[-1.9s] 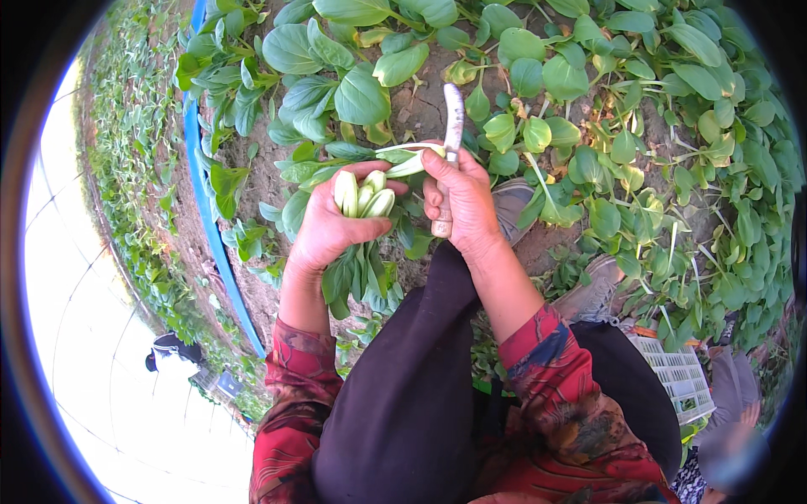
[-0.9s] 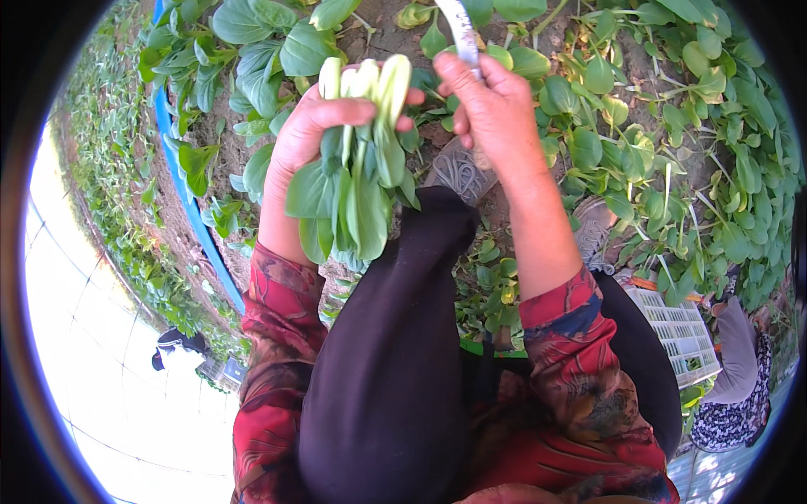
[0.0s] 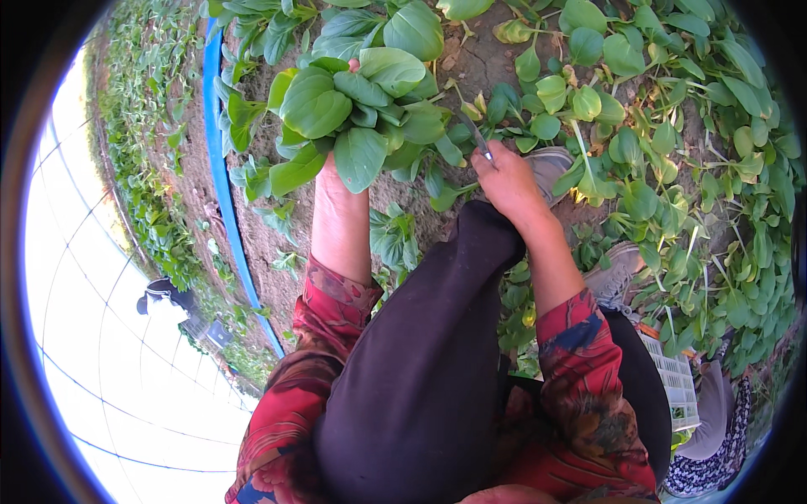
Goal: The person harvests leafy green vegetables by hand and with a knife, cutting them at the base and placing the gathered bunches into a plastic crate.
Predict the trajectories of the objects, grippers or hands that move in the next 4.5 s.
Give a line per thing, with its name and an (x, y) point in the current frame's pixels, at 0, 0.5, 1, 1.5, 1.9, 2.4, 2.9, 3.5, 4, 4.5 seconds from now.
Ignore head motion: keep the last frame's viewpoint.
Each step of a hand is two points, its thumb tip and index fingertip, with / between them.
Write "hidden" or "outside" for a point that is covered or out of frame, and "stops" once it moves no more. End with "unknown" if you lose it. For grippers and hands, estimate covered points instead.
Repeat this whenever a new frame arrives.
small curved knife with wooden handle: (485, 149) (570, 87) (574, 83) (584, 99) (604, 89) (588, 93) (578, 72) (621, 72) (595, 82) (597, 89)
bunch of bok choy: (353, 111) (435, 129) (532, 114) (530, 123) (527, 125) (521, 133) (527, 131) (514, 141) (523, 128) (524, 124)
left hand: (323, 79)/(350, 61) (420, 67)/(432, 62) (522, 53)/(536, 54) (534, 78)/(531, 61) (528, 78)/(538, 62) (538, 98)/(542, 78) (560, 119)/(536, 71) (545, 124)/(537, 83) (544, 93)/(537, 72) (549, 99)/(548, 78)
right hand: (480, 156)/(484, 155) (530, 97)/(536, 85) (549, 93)/(547, 71) (562, 111)/(560, 85) (572, 98)/(577, 80) (557, 93)/(559, 88) (545, 93)/(561, 82) (610, 90)/(611, 83) (555, 87)/(565, 86) (565, 82)/(571, 86)

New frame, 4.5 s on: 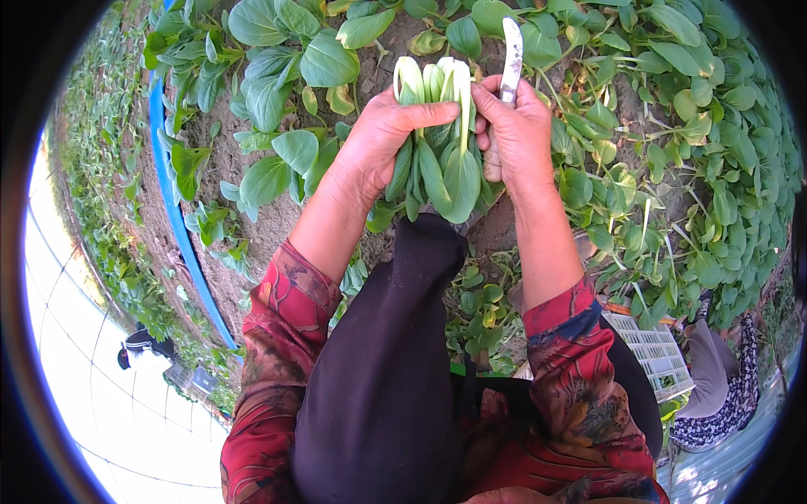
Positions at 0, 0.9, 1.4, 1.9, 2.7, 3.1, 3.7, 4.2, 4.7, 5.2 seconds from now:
small curved knife with wooden handle: (508, 86) (526, 141) (620, 131) (524, 137) (402, 160) (405, 158) (397, 146) (433, 143) (357, 150) (349, 149)
bunch of bok choy: (436, 136) (435, 144) (432, 176) (382, 141) (334, 216) (329, 215) (304, 229) (337, 207) (292, 203) (292, 211)
left hand: (455, 108)/(457, 85) (438, 113)/(454, 93) (448, 160)/(491, 130) (347, 99)/(378, 92) (350, 199)/(340, 175) (343, 192)/(337, 173) (311, 216)/(319, 174) (362, 218)/(357, 145) (306, 191)/(296, 167) (304, 196)/(301, 177)
right hand: (473, 86)/(481, 88) (511, 156)/(498, 144) (669, 88)/(660, 93) (502, 129)/(502, 121) (407, 176)/(416, 169) (407, 171)/(415, 167) (379, 153)/(376, 156) (390, 165)/(383, 160) (359, 163)/(370, 157) (357, 163)/(363, 158)

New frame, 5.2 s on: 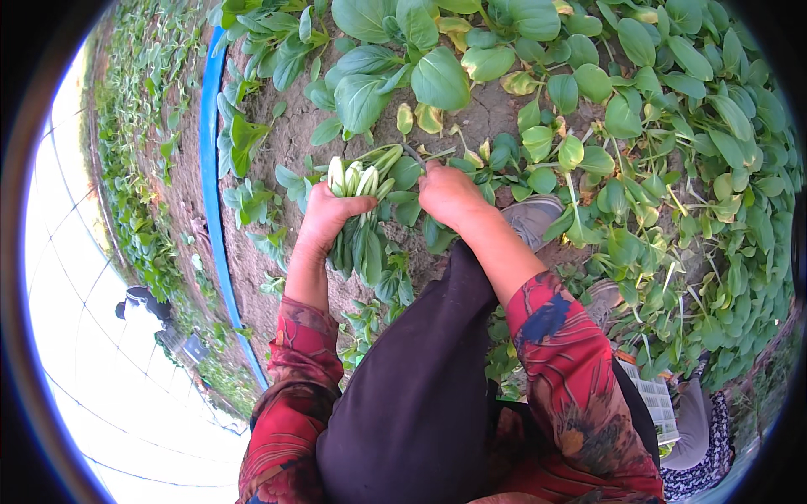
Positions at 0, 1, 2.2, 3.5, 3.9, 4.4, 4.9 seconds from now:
small curved knife with wooden handle: (420, 164) (599, 211) (461, 94) hidden hidden outside outside
bunch of bok choy: (357, 214) (500, 218) (375, 136) outside hidden outside outside
left hand: (373, 202)/(371, 182) (518, 252)/(531, 164) (389, 125)/(385, 100) unknown
right hand: (427, 180)/(431, 175) (560, 218)/(556, 196) (463, 107)/(469, 112) outside/(728, 462) unknown

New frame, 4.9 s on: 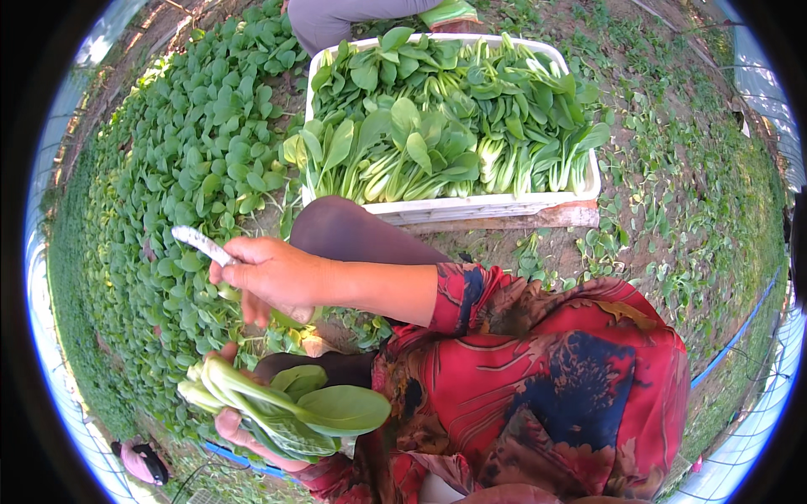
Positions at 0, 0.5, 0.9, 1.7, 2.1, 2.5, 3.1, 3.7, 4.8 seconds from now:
small curved knife with wooden handle: (223, 258) (239, 281) (192, 327) (196, 349) (196, 330) (198, 248) (276, 138) (279, 164) (280, 160)
bunch of bok choy: (277, 406) (316, 382) (277, 394) (279, 401) (276, 387) (305, 296) (461, 59) (457, 81) (451, 93)
left hand: (223, 408)/(214, 351) (254, 367)/(253, 306) (220, 391)/(208, 334) (224, 401)/(209, 351) (221, 389)/(209, 333) (269, 302)/(233, 244) (360, 171)/(333, 124) (338, 179)/(322, 152) (321, 181)/(317, 149)
right hand: (225, 274)/(223, 281) (243, 269)/(241, 260) (392, 185)/(366, 173) (374, 177)/(380, 169) (372, 192)/(387, 183) (352, 271)/(325, 202) (455, 74)/(501, 27) (452, 68)/(480, 43) (447, 78)/(455, 61)

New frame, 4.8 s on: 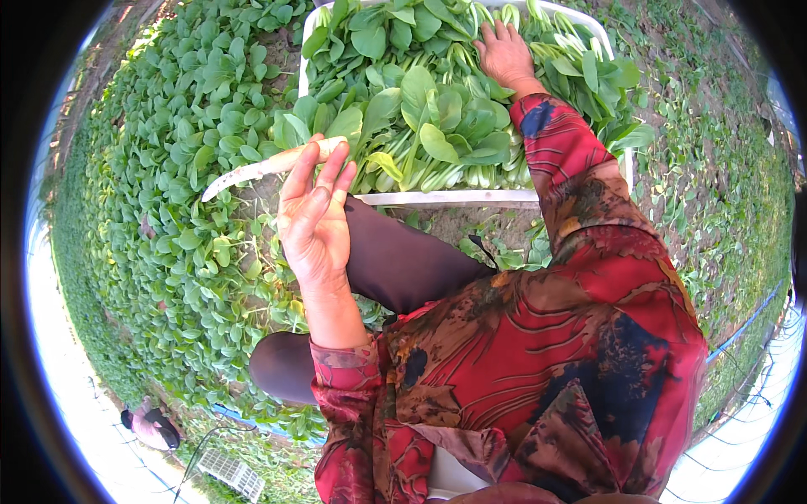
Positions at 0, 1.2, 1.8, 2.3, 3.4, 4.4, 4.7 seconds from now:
small curved knife with wooden handle: (269, 165) (212, 348) (216, 350) (218, 370) (219, 365) (220, 358) (220, 357)
bunch of bok choy: (479, 60) (392, 88) stops
left hand: (318, 191)/(314, 144) (231, 361)/(221, 333) (235, 364)/(225, 335) (239, 384)/(226, 359) (237, 375)/(227, 351) (239, 366)/(230, 344) (240, 365)/(229, 343)
right hand: (475, 42)/(485, 23) (391, 180)/(404, 170) (386, 124)/(434, 106) (417, 134)/(425, 103) (316, 174)/(343, 170) (313, 173)/(329, 159) (307, 184)/(323, 169)

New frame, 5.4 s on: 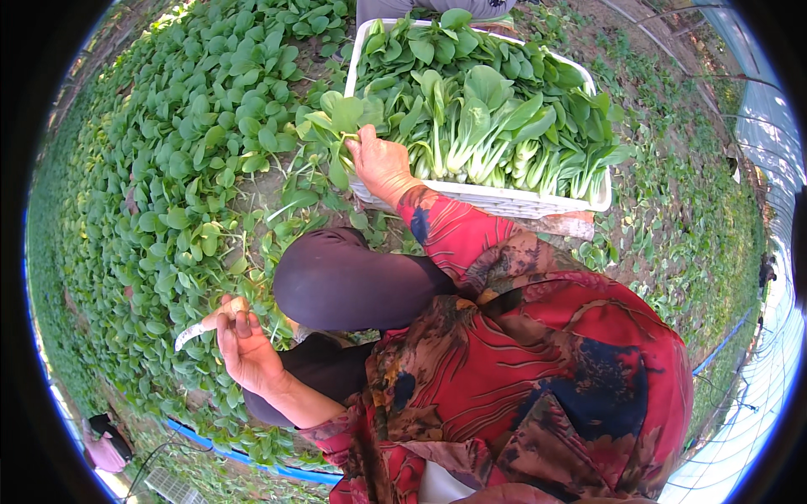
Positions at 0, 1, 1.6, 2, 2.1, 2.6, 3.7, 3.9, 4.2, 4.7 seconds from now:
small curved knife with wooden handle: (207, 324) (212, 323) (206, 334) (214, 318) (212, 318) (212, 322) (465, 115) (469, 105) (437, 102) (446, 117)
single bok choy leaf with stalk: hidden hidden hidden (519, 114) (519, 114) (519, 114) (514, 125) (525, 124) (526, 143) (537, 191)
left hand: (226, 336)/(220, 309) (227, 339)/(220, 311) (223, 345)/(216, 319) (229, 329)/(224, 305) (227, 329)/(223, 305) (231, 345)/(226, 318) (489, 177)/(499, 154) (495, 146)/(497, 126) (473, 136)/(464, 111) (472, 158)/(472, 122)
right hand: (349, 148)/(363, 142) (354, 167)/(348, 146) (351, 157)/(350, 142) (440, 159)/(427, 136) (441, 166)/(427, 144) (433, 156)/(429, 134) (501, 152)/(496, 152) (500, 154)/(493, 153) (525, 159)/(513, 158) (525, 199)/(520, 213)

